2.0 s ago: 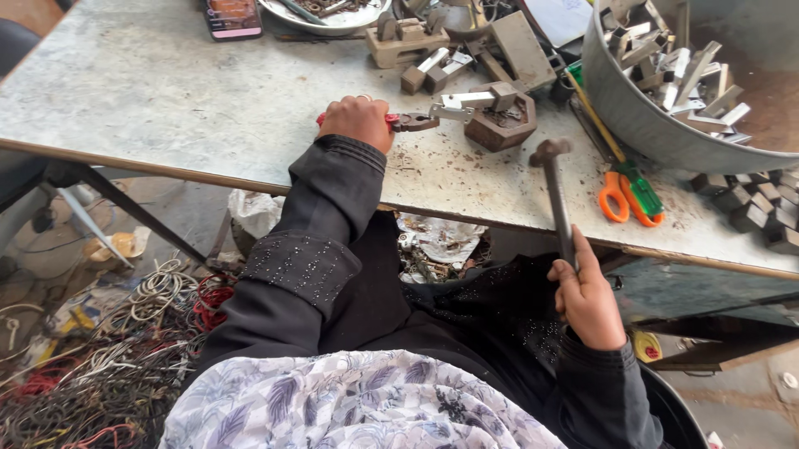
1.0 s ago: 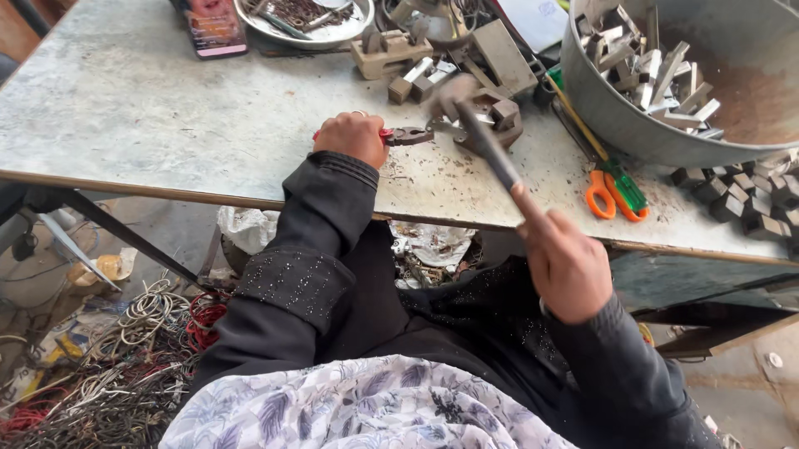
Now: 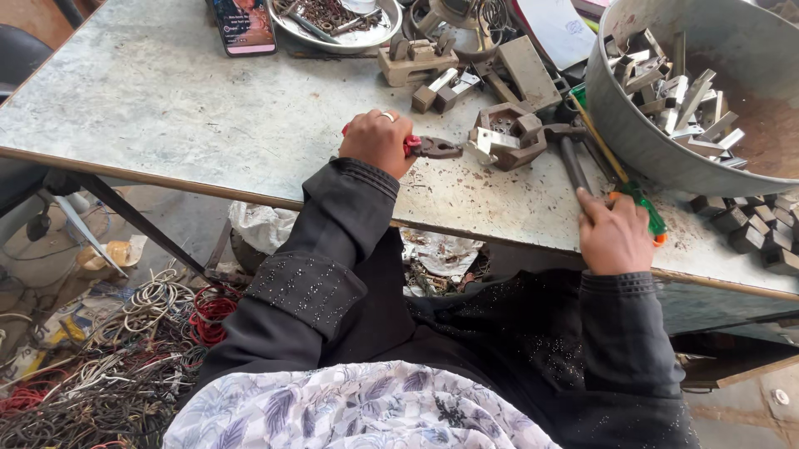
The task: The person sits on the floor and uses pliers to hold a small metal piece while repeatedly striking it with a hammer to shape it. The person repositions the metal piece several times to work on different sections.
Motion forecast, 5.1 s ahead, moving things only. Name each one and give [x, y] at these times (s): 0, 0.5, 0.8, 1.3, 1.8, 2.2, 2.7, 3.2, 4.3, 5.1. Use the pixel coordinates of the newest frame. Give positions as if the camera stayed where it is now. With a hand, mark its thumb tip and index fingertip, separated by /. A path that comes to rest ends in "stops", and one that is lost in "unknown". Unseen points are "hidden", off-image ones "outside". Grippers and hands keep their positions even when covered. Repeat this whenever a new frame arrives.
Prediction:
red-handled pliers: [419, 146] [419, 158] [412, 156] [407, 161] [401, 154] [399, 150] [399, 151] [403, 152] [378, 133] [388, 129]
claw hammer: [577, 172] [571, 196] stops
silver metal bar: [492, 141] [476, 171] [453, 156] [443, 169] [505, 153] hidden hidden hidden hidden hidden
small dark metal cube: [529, 128] [529, 128] [529, 128] [529, 128] [529, 128] [529, 128] [538, 134] [788, 217] hidden hidden
left hand: [416, 149]/[406, 137] [412, 154]/[413, 145] [409, 156]/[418, 143] [425, 155]/[421, 135] [424, 147]/[415, 124] [417, 145]/[410, 128] [401, 155]/[399, 128] [402, 152]/[403, 127] [373, 138]/[379, 99] [387, 138]/[379, 108]
right hand: [578, 213]/[580, 186] [482, 191]/[492, 149] [467, 199]/[486, 148] [454, 194]/[447, 165] [534, 176]/[530, 168] [578, 135]/[608, 95] [513, 157]/[525, 124] [721, 207]/[759, 188] [485, 195]/[483, 174] [412, 134]/[401, 88]

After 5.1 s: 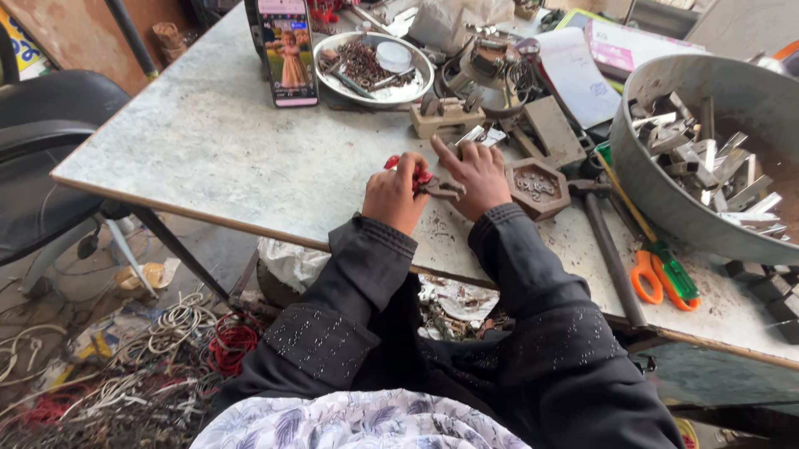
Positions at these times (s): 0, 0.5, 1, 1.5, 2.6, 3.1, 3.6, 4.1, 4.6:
red-handled pliers: [427, 185] [433, 169] [436, 165] [463, 192] [466, 203] [468, 209] stops
silver metal bar with dark cube end: [469, 138] [458, 196] [542, 208] [524, 217] [518, 226] [521, 231] [523, 230] [526, 232] [516, 230]
left hand: [425, 193]/[420, 165] [427, 184]/[420, 152] [432, 184]/[422, 149] [449, 204]/[456, 169] [445, 213]/[465, 180] [446, 214]/[468, 186] [446, 212]/[469, 187] [449, 209]/[471, 189] [444, 211]/[467, 168]
right hand: [449, 189]/[441, 146] [454, 215]/[462, 187] [549, 242]/[555, 213] [543, 243]/[539, 217] [543, 248]/[536, 227] [549, 248]/[540, 230] [552, 248]/[542, 231] [552, 248]/[546, 229] [542, 245]/[532, 230]

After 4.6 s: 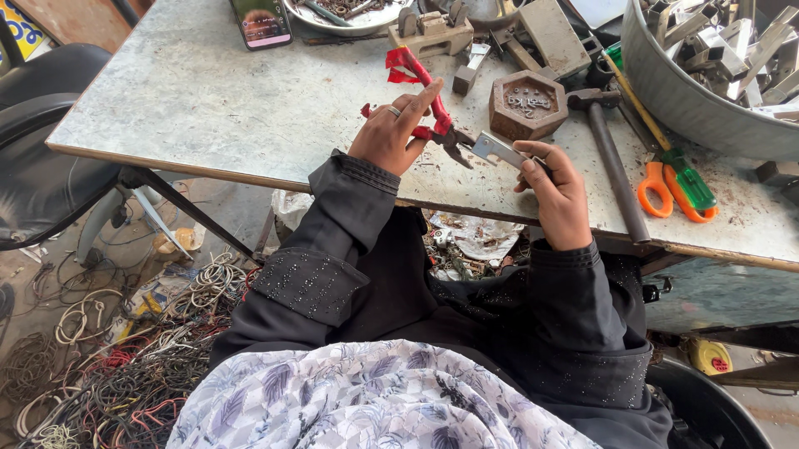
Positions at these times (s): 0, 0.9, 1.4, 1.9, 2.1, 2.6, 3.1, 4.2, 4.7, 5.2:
red-handled pliers: [446, 133] [431, 143] [432, 145] [439, 139] [437, 139] [436, 122] [453, 117] [461, 111] [458, 107] [451, 109]
claw hammer: [614, 166] [614, 166] [614, 166] [614, 166] [614, 166] [614, 166] [614, 166] [614, 166] [608, 150] [610, 151]
silver metal bar with dark cube end: [507, 152] [490, 162] [501, 166] [509, 156] [510, 151] [513, 113] [526, 100] [534, 99] [532, 90] [530, 80]
left hand: [423, 140]/[437, 84] [422, 153]/[436, 114] [421, 150]/[435, 109] [435, 143]/[422, 117] [442, 143]/[421, 117] [432, 126]/[416, 114] [469, 138]/[430, 112] [454, 132]/[437, 92] [454, 124]/[436, 91] [451, 125]/[430, 97]
right hand: [527, 160]/[517, 146] [510, 170]/[501, 156] [497, 183]/[504, 152] [512, 168]/[524, 137] [516, 165]/[529, 133] [514, 171]/[575, 118] [489, 177]/[504, 134] [529, 180]/[556, 141] [599, 190]/[615, 159] [617, 187]/[648, 139]

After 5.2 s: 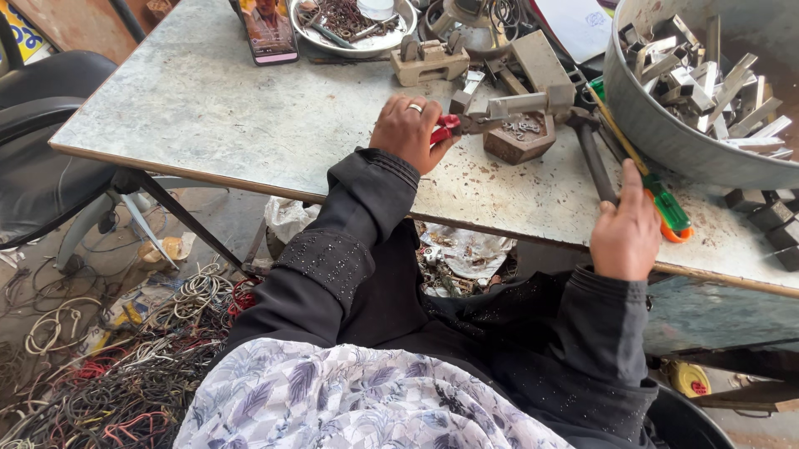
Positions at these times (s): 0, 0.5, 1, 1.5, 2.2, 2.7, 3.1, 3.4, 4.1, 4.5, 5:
claw hammer: [599, 171] [607, 145] [676, 132] [581, 140] [576, 151] [576, 158] stops
silver metal bar with dark cube end: [528, 102] [523, 116] [516, 120] stops
left hand: [453, 140]/[435, 113] [444, 141]/[431, 120] [437, 141]/[428, 127] stops
right hand: [606, 205]/[634, 161] [616, 198]/[639, 161] [621, 209]/[670, 171] [579, 207]/[595, 167] [570, 215]/[586, 175] [573, 217]/[586, 179] [575, 216]/[590, 177] [578, 220]/[593, 182] stops

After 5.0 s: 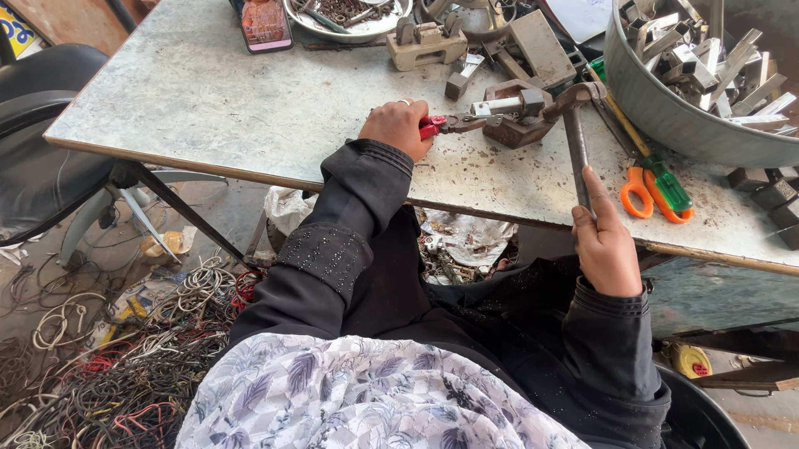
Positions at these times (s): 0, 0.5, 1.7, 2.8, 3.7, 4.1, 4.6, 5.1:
claw hammer: [577, 146] [576, 147] [579, 147] [600, 139] [627, 107] [639, 91] [602, 122] [668, 140]
left hand: [431, 135]/[421, 120] [430, 135]/[421, 120] [430, 134]/[419, 121] [424, 126]/[416, 119] [414, 119]/[416, 117] [414, 117]/[415, 115] [414, 109]/[416, 109] [415, 94]/[425, 91]
right hand: [575, 209]/[589, 170] [575, 210]/[589, 171] [579, 211]/[595, 169] [608, 174]/[621, 141] [694, 170]/[719, 128] [674, 186]/[691, 132] [619, 203]/[638, 144] [671, 225]/[704, 164]

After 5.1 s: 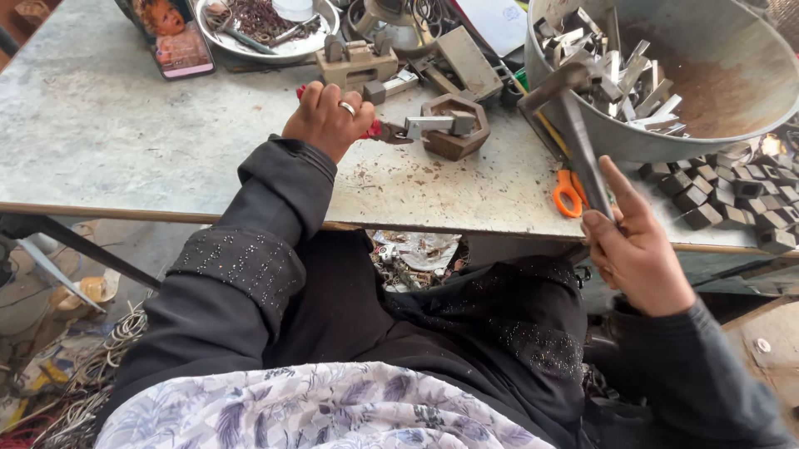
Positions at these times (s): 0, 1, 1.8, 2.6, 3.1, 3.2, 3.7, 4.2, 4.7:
red-handled pliers: [380, 130] [382, 137] [402, 153] [403, 151] [405, 143] [405, 142] [399, 148] [398, 137] [387, 126]
claw hammer: [581, 143] [501, 143] [527, 184] [514, 99] [507, 127] [533, 114] [499, 139] [510, 132] [560, 181]
silver metal bar with dark cube end: [438, 123] [434, 134] [450, 122] [442, 115] [444, 119] [450, 118] [441, 124] [443, 113] [449, 105]
left hand: [351, 113]/[361, 109] [353, 112]/[365, 108] [409, 153]/[392, 189] [405, 153]/[396, 189] [413, 141]/[394, 178] [414, 145]/[390, 179] [415, 148]/[387, 177] [408, 145]/[380, 175] [381, 147]/[367, 132]
right hand: [592, 219]/[612, 162] [533, 211]/[539, 165] [529, 245]/[543, 204] [545, 182]/[549, 133] [523, 185]/[527, 137] [549, 187]/[557, 132] [529, 196]/[535, 146] [526, 199]/[534, 151] [564, 247]/[577, 202]

